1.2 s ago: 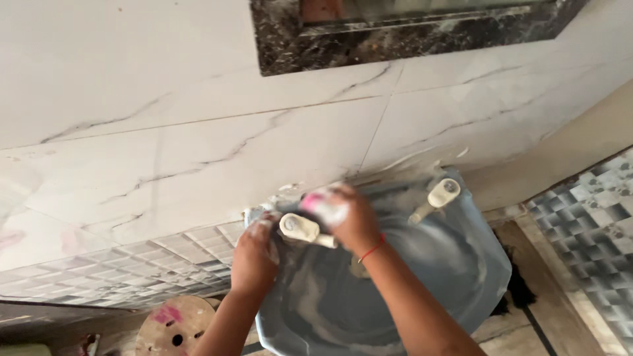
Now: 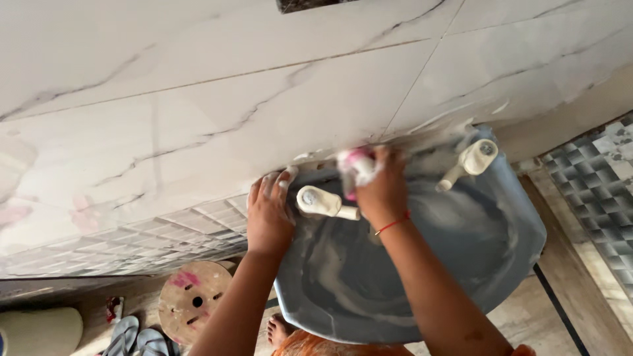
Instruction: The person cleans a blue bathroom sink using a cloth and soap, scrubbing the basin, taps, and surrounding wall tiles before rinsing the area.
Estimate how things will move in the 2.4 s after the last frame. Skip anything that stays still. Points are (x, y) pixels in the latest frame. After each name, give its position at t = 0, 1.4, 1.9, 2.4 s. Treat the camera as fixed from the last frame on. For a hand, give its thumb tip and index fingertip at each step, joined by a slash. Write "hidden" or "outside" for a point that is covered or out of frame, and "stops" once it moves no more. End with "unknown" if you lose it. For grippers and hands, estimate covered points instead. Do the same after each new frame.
pink soapy scrubber: (357, 167) (356, 171) (401, 151) (422, 138)
left hand: (283, 198)/(287, 171) (273, 188)/(270, 180) stops
right hand: (352, 168)/(376, 154) (357, 168)/(368, 152) (401, 150)/(404, 136) (416, 160)/(416, 144)

